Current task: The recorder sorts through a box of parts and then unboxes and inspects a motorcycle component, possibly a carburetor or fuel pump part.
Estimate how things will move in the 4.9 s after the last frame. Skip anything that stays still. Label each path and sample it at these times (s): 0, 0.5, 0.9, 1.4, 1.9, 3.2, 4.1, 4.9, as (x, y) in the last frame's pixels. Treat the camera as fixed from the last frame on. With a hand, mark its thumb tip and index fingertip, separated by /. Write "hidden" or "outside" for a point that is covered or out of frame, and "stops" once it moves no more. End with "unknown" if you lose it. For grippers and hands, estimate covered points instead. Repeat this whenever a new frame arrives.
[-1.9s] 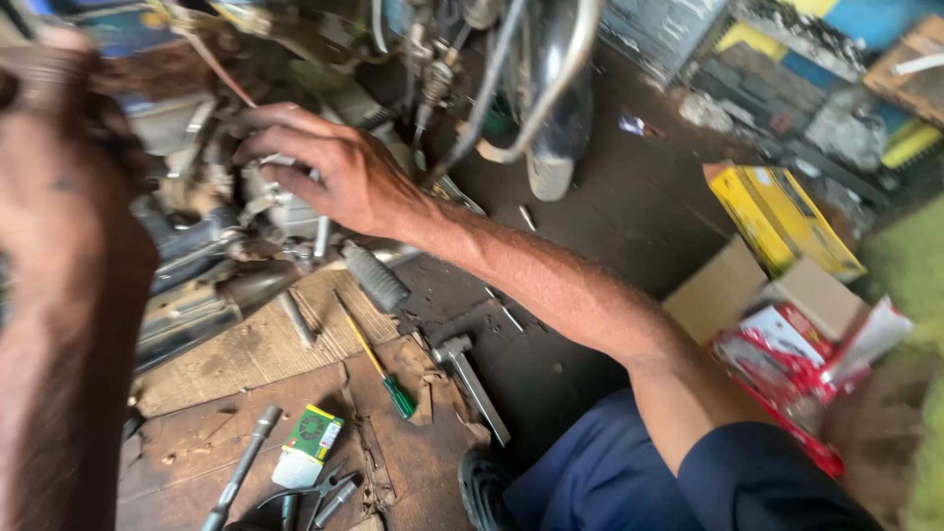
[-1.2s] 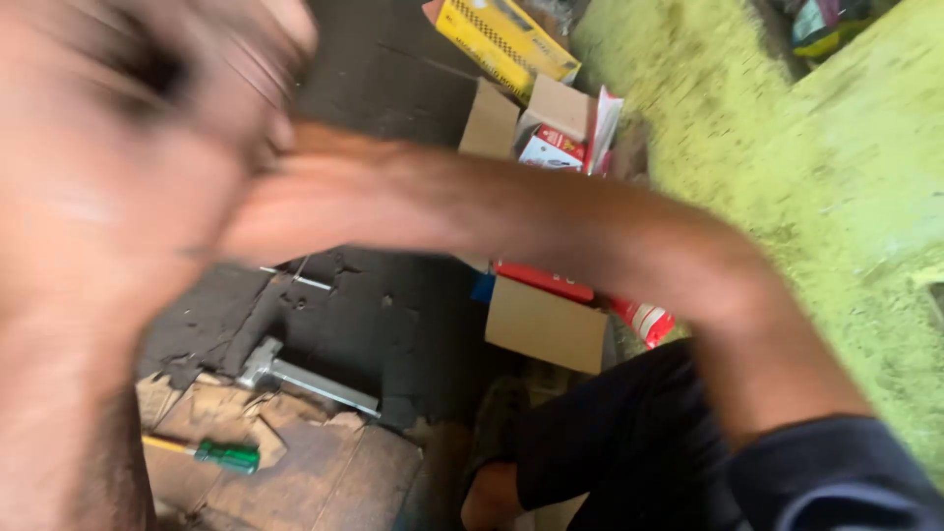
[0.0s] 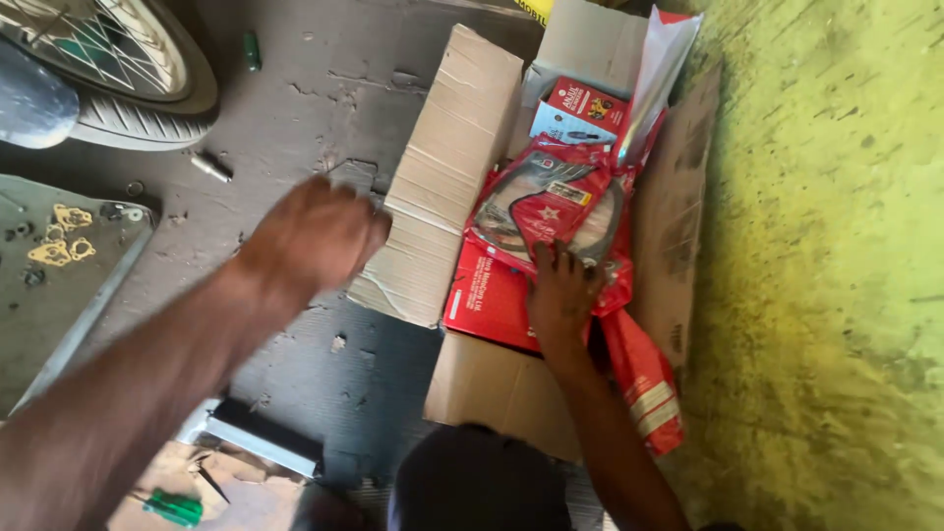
red cable packet: (543, 207) (541, 231) (547, 209) (543, 221) (556, 200) (358, 81) (371, 94) (387, 78)
red cable packet: hidden hidden (592, 252) (597, 242) (601, 224) (525, 194) (541, 166) (545, 164)
left hand: (334, 239)/(336, 262) (561, 192)/(558, 188) (521, 204)/(506, 187) (535, 232)/(519, 211) (527, 237)/(525, 178) (295, 22)/(288, 13) (308, 13)/(300, 11) outside
right hand: (530, 281)/(543, 244) (566, 212)/(571, 222) (596, 220)/(612, 223) (580, 242)/(598, 234) (573, 250)/(582, 228) (563, 225)/(563, 212) (577, 206)/(574, 191) (580, 202)/(579, 187)

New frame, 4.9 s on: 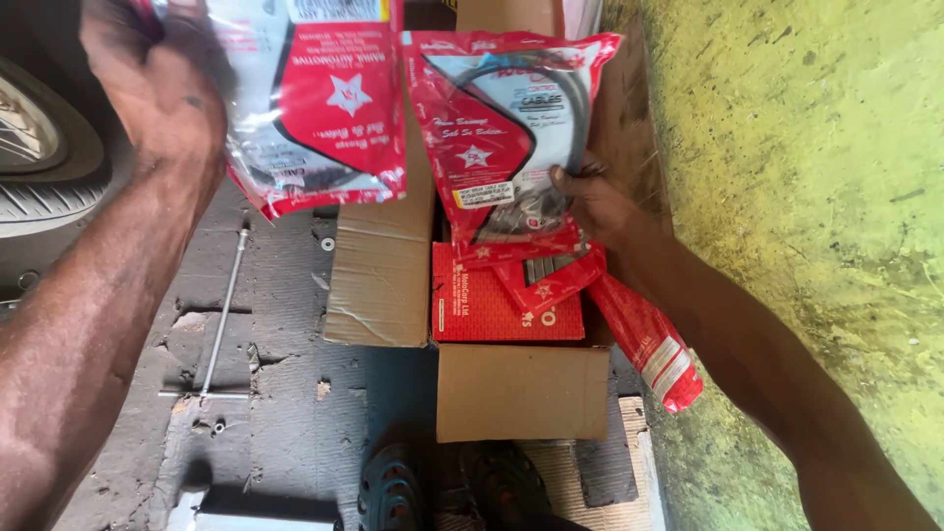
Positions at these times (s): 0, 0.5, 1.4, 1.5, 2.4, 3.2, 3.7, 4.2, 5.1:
red cable packet: (313, 81) (345, 145) (364, 267) (361, 266) (332, 245) (448, 268) (409, 236) (366, 200) (252, 330)
red cable packet: (504, 140) (521, 115) (456, 114) (453, 114) (394, 113) (535, 120) (519, 128) (497, 135) hidden
red cable packet: (549, 274) (549, 274) (549, 274) (549, 274) (499, 229) (427, 129) (409, 149) (408, 101) (306, 219)
red and white wrapped part pack: hidden hidden hidden hidden (560, 183) (560, 183) (560, 183) (560, 183) (526, 138)
left hand: outside (320, 89)/(324, 73) (420, 166)/(412, 137) (420, 160)/(412, 129) (363, 115)/(336, 100) (321, 50)/(289, 22) (362, 98)/(352, 64) (349, 90)/(318, 58) (297, 204)/(272, 171)
right hand: (550, 172)/(544, 157) (556, 152)/(549, 132) (520, 140)/(516, 142) (518, 141)/(510, 137) (535, 229)/(551, 203) (519, 102)/(520, 45) (492, 144)/(484, 118) (511, 134)/(502, 105) (542, 173)/(552, 141)

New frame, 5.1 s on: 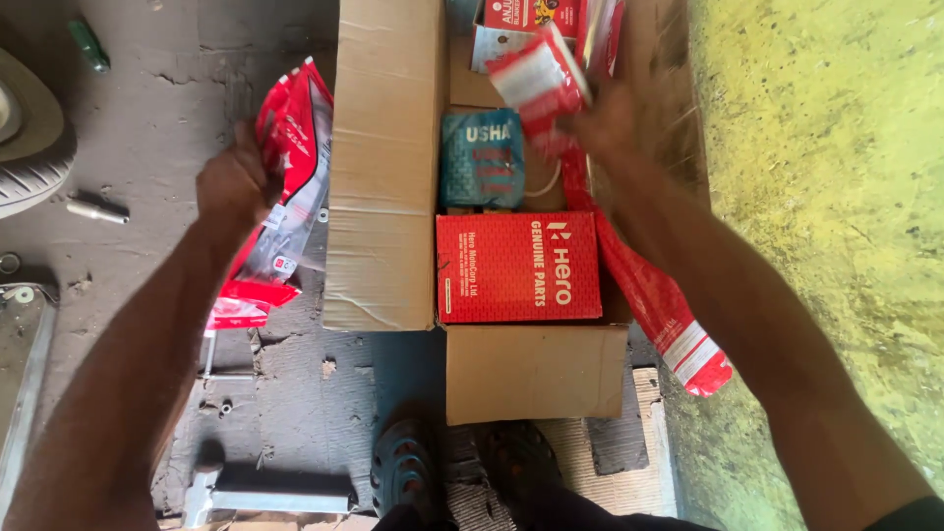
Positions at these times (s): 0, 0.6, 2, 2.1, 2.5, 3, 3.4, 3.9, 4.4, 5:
red cable packet: (292, 184) (291, 180) (296, 191) (299, 189) (300, 184) (304, 185) (303, 182) (305, 179) stops
red and white wrapped part pack: (540, 89) (458, 98) (467, 79) stops
teal USHA packet: (482, 158) (482, 158) (482, 158) (482, 158) (475, 142) (511, 132) stops
red Hero parts box: (519, 267) (519, 267) (519, 267) (519, 267) (519, 267) (519, 267) (519, 267) (515, 265) (519, 228) (521, 255)
left hand: (280, 168)/(249, 130) (286, 190)/(260, 124) (291, 182)/(265, 136) (291, 186)/(269, 135) (295, 182)/(272, 132) (294, 181)/(270, 132) (291, 183)/(271, 128) (293, 181)/(273, 129) (295, 191)/(280, 140) (296, 188)/(282, 136)
right hand: (556, 126)/(568, 87) (504, 94)/(505, 102) (557, 196)/(581, 172) (550, 208)/(569, 185) (498, 178)/(514, 159) (519, 168)/(531, 156) (475, 278)/(479, 204) (479, 339)/(436, 248) (477, 243)/(444, 180) (493, 319)/(457, 216)

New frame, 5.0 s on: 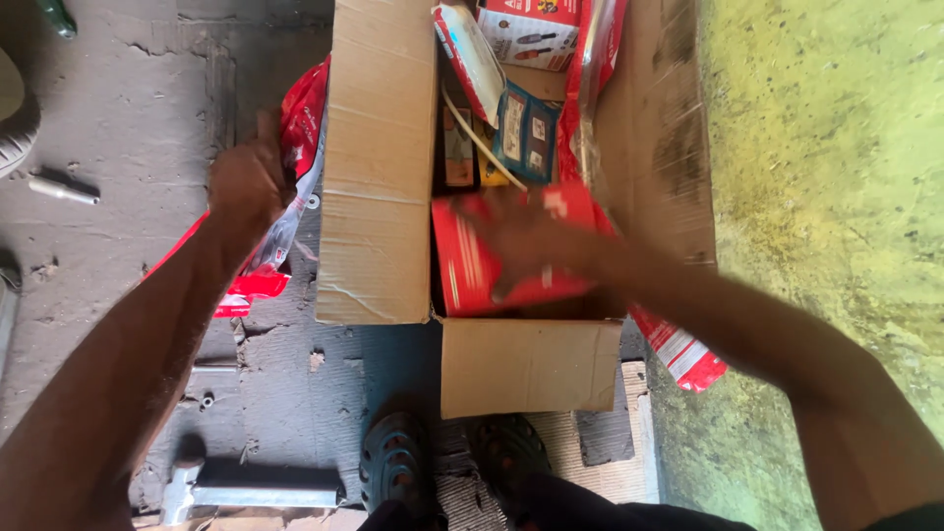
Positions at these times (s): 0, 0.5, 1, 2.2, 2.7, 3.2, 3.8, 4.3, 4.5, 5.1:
red cable packet: (236, 298) (238, 299) (238, 305) hidden hidden hidden (177, 324) (405, 304) hidden hidden
red cable packet: (302, 165) (302, 169) (305, 168) (205, 261) hidden hidden (49, 354) (420, 276) (467, 335) (467, 335)
red Hero parts box: (516, 248) (519, 257) (513, 289) stops
small yellow and black box: (493, 165) (493, 165) (493, 165) hidden hidden hidden (452, 192) (537, 205) (491, 276) hidden
small orange and grey box: (459, 150) (459, 150) (459, 150) hidden hidden hidden (412, 231) (583, 180) (554, 276) hidden
left hand: (285, 174)/(271, 119) (287, 176)/(272, 122) (284, 174)/(276, 116) (325, 141)/(311, 105) unknown
right hand: (490, 313)/(454, 208) (492, 302)/(483, 190) (516, 177)/(530, 174) (85, 347)/(52, 314) (279, 421)/(254, 389) (45, 424)/(41, 368) (497, 151)/(509, 142) outside (639, 26)/(573, 7) (447, 283)/(504, 110)

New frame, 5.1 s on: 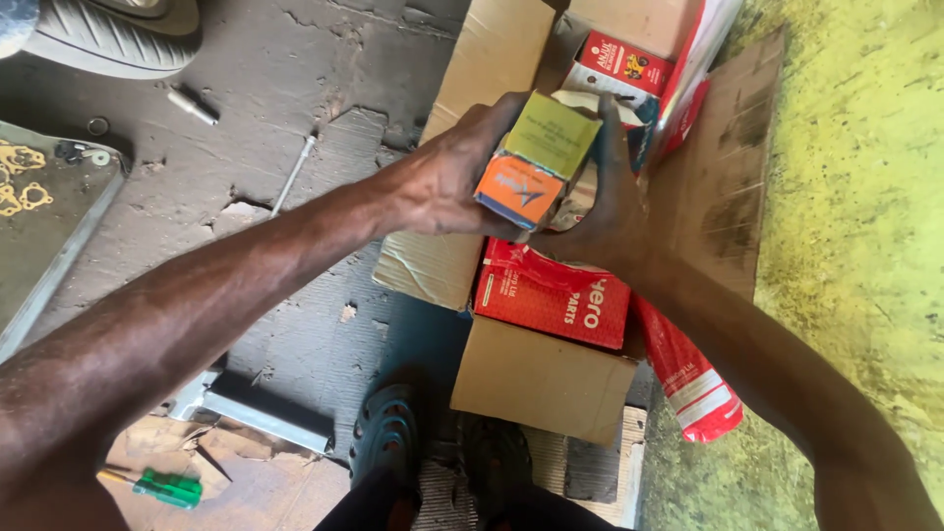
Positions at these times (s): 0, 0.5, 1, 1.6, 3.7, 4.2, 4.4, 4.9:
small yellow and black box: (552, 137) (558, 176) (547, 183) (520, 165) hidden hidden hidden hidden
small orange and grey box: (519, 190) (526, 221) (516, 226) (507, 219) hidden hidden hidden hidden
left hand: (522, 242)/(538, 102) (520, 244)/(560, 124) (515, 256)/(543, 137) (508, 246)/(505, 176) unknown
right hand: (520, 239)/(615, 104) (521, 236)/(593, 135) (508, 244)/(583, 141) (502, 261)/(541, 158) unknown

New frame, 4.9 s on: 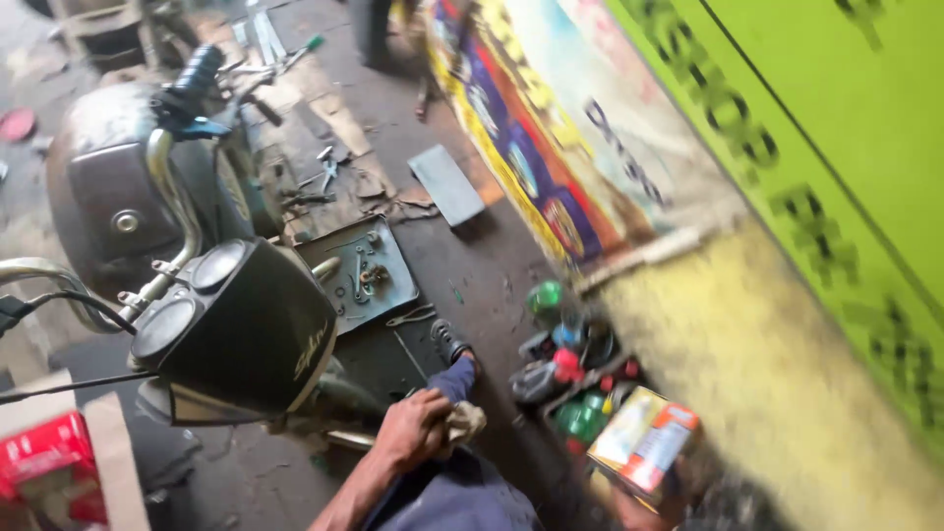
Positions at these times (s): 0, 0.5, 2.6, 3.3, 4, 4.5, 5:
small yellow and black box: (627, 431) (468, 161) (339, 191) (336, 200) (332, 208) (320, 200) (319, 178)
small orange and grey box: (659, 448) (478, 123) (336, 171) (343, 189) (351, 193) stops
dirty crumpled rag: (460, 423) (335, 190) hidden hidden hidden hidden hidden
left hand: (439, 425)/(446, 411) (332, 219)/(329, 195) (369, 204)/(364, 212) (353, 218)/(349, 222) (358, 223)/(352, 229) (334, 189)/(319, 200) (334, 171)/(303, 179)
right hand: (611, 483)/(667, 456) (504, 134)/(477, 148) (350, 173)/(343, 199) (341, 198)/(330, 197) (342, 203)/(342, 205) (336, 193)/(317, 196) (322, 170)/(311, 164)

